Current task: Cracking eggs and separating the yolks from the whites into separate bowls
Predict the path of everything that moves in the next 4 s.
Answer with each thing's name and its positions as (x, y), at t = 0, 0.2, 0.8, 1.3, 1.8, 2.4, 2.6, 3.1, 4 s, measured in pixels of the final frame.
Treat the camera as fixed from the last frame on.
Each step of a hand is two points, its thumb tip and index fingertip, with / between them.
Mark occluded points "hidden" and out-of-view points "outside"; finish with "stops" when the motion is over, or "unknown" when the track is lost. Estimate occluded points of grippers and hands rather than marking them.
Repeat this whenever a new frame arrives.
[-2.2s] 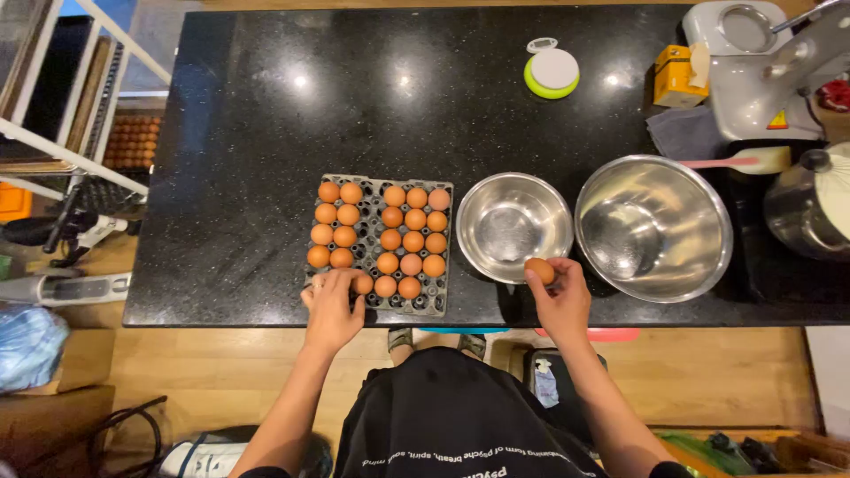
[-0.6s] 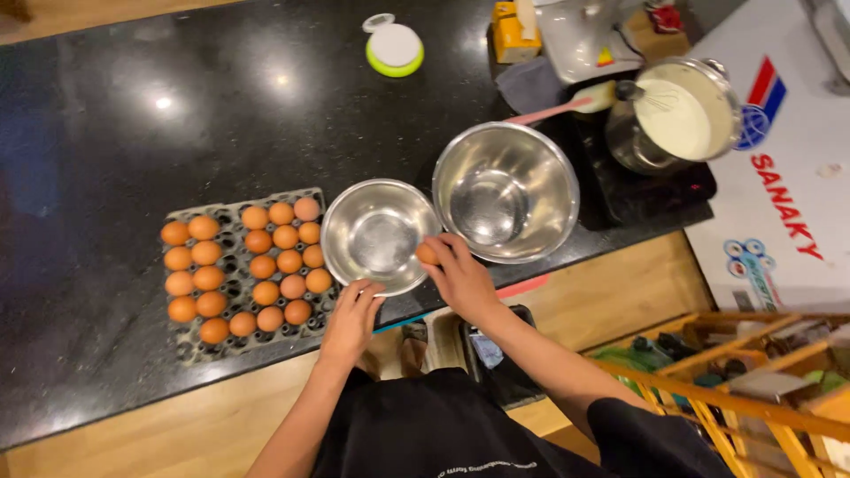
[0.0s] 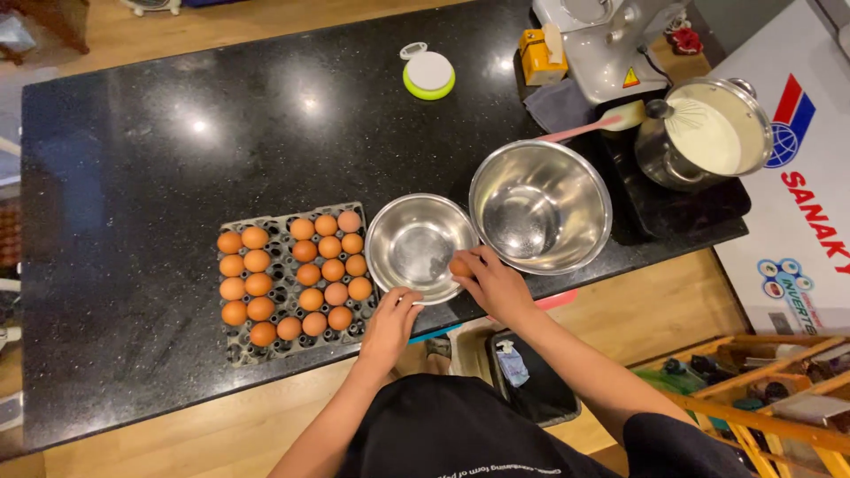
brown egg: (461, 266) (444, 257) (423, 251) (422, 256) (424, 258) (424, 256) (425, 257) (437, 252) (420, 244)
left hand: (422, 306)/(422, 299) (431, 300)/(421, 279) (418, 260)/(413, 242) (421, 268)/(419, 253) (422, 260)/(415, 250) (412, 263)/(417, 245) (410, 263)/(415, 246) (408, 258)/(410, 239) (402, 257)/(403, 237)
right hand: (454, 280)/(456, 257) (436, 263)/(441, 244) (427, 252)/(429, 243) (426, 270)/(426, 245) (432, 263)/(430, 244) (434, 258)/(433, 244) (437, 257)/(435, 245) (444, 249)/(443, 240) (422, 254)/(427, 229)

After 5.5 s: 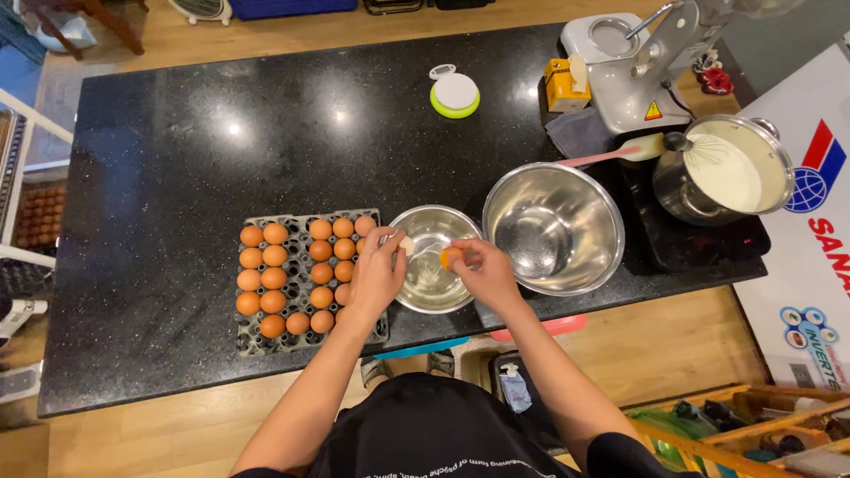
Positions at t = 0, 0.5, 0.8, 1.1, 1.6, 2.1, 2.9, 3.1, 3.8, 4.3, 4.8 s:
brown egg: (450, 258) (436, 269) (418, 286) (412, 290) (477, 234) (518, 230) (526, 383) stops
brown egg: hidden hidden hidden hidden (367, 291) (367, 291) (367, 291) (371, 292) (365, 275) (430, 286) (466, 267)
left hand: (401, 251)/(404, 234) (398, 259)/(399, 242) (394, 257)/(396, 242) (394, 259)/(394, 244) (400, 254)/(400, 240) (474, 233)/(476, 216) (373, 304)/(376, 274) (374, 304)/(375, 276) (369, 284)/(362, 261) (441, 299)/(417, 270) (411, 297)/(404, 277)
right hand: (452, 262)/(453, 245) (437, 271)/(435, 256) (418, 288)/(412, 274) (416, 284)/(405, 276) (487, 223)/(480, 213) (521, 228)/(528, 219) (607, 365)/(609, 371) (517, 326)/(516, 322) (448, 290)/(431, 300) (431, 292)/(426, 272) (461, 280)/(461, 258)

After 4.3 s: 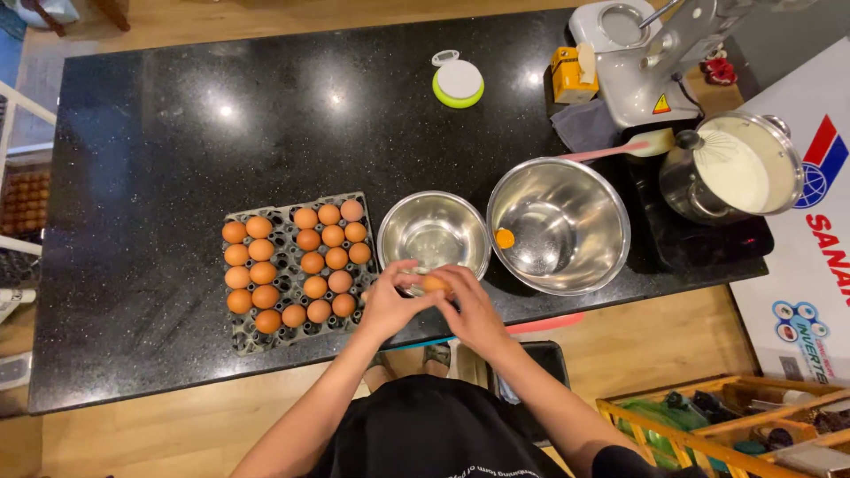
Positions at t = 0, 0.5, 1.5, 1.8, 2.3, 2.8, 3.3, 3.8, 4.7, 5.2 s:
brown egg: (434, 284) (471, 265) (439, 249) (440, 248) (441, 247) (440, 242) (441, 234) (428, 233) (447, 239) (450, 228)
left hand: (447, 300)/(422, 268) (415, 296)/(407, 274) (440, 264)/(435, 247) (441, 262)/(437, 246) (434, 256)/(435, 241) (430, 252)/(435, 235) (426, 242)/(433, 226) (418, 238)/(423, 220) (432, 229)/(443, 210) (433, 240)/(439, 220)
right hand: (437, 293)/(432, 273) (468, 280)/(468, 257) (442, 263)/(444, 237) (444, 261)/(444, 238) (450, 254)/(449, 231) (455, 243)/(456, 225) (459, 235)/(458, 213) (479, 226)/(474, 211) (457, 230)/(450, 233) (462, 216)/(460, 223)

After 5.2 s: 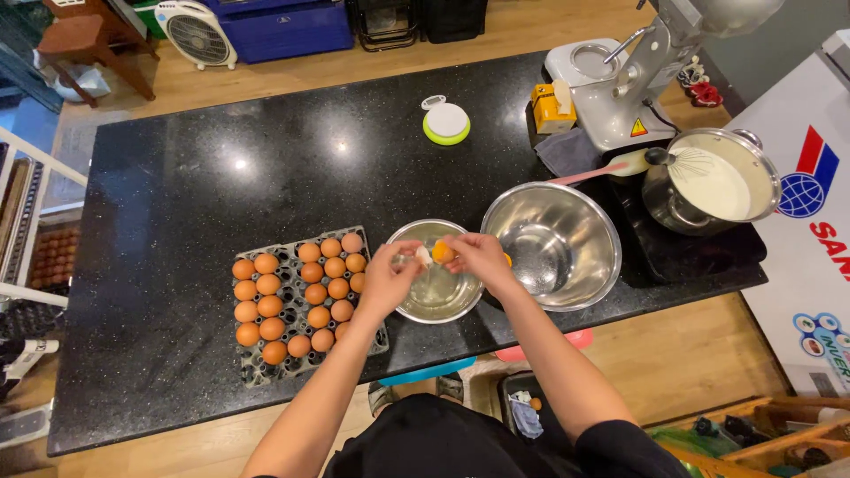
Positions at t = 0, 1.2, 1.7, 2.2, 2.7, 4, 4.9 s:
brown egg: (437, 252) (430, 264) (444, 251) (430, 280) (415, 299) (465, 257) (410, 269)
left hand: (417, 261)/(421, 243) (417, 260)/(421, 247) (408, 264)/(414, 249) (399, 266)/(404, 254) (384, 267)/(389, 255) (401, 264)/(407, 249) (411, 270)/(414, 254)
right hand: (444, 239)/(445, 246) (436, 250)/(435, 255) (444, 232)/(443, 240) (426, 266)/(427, 269) (411, 286)/(412, 287) (457, 241)/(464, 244) (517, 228)/(526, 226)

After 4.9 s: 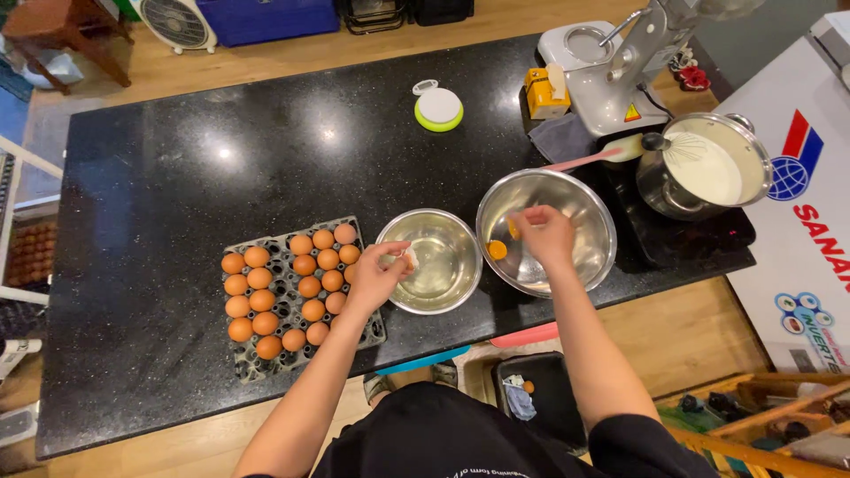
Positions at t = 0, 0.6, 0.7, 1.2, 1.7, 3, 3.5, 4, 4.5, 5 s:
brown egg: (406, 260) (433, 252) (431, 256) (529, 325) (536, 403) stops
pale pinkish egg: (345, 234) (345, 234) (345, 234) (351, 229) (352, 227) (460, 285) (428, 272) (427, 270) (426, 275) (426, 261)
left hand: (407, 261)/(410, 245) (425, 254)/(430, 236) (430, 254)/(433, 236) (349, 246)/(346, 227) (344, 232)/(351, 211) (417, 290)/(405, 278) (426, 285)/(424, 265) (428, 280)/(419, 263) (426, 279)/(414, 265) (415, 263)/(411, 256)
right hand: (514, 216)/(522, 213) (441, 238)/(444, 240) (433, 241)/(434, 244) (543, 319)/(527, 323) (561, 347)/(558, 343) (453, 294)/(451, 275) (429, 275)/(437, 261) (430, 281)/(429, 259) (428, 280)/(430, 260) (439, 269)/(438, 243)

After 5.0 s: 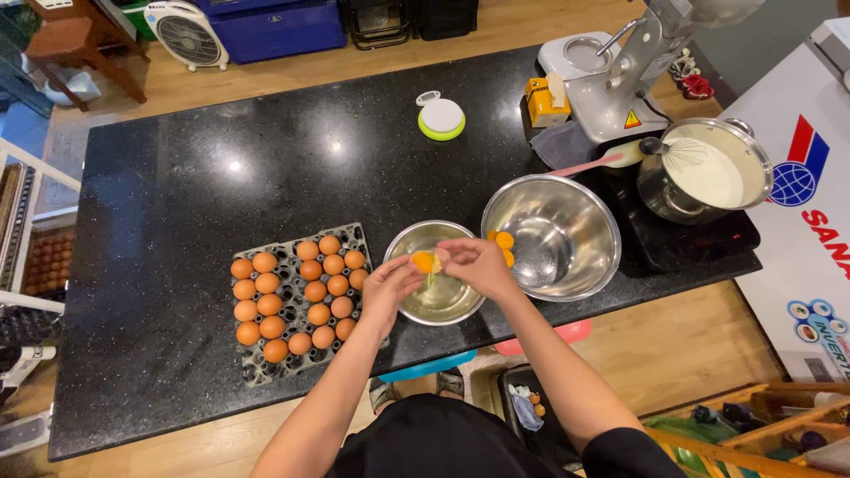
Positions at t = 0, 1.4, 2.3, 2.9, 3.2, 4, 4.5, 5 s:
pale pinkish egg: (428, 262) (436, 262) (444, 255) (424, 261) (433, 261) (450, 255) (439, 261) (424, 257)
left hand: (416, 263)/(413, 257) (434, 262)/(424, 248) (424, 254)/(421, 247) (411, 255)/(414, 251) (419, 259)/(421, 245) (424, 255)/(420, 245) (426, 257)/(429, 249) (414, 255)/(420, 244)
right hand: (441, 270)/(439, 245) (449, 265)/(445, 250) (460, 255)/(456, 238) (453, 265)/(451, 251) (456, 264)/(451, 248) (464, 256)/(458, 240) (451, 261)/(447, 245) (467, 262)/(463, 250)

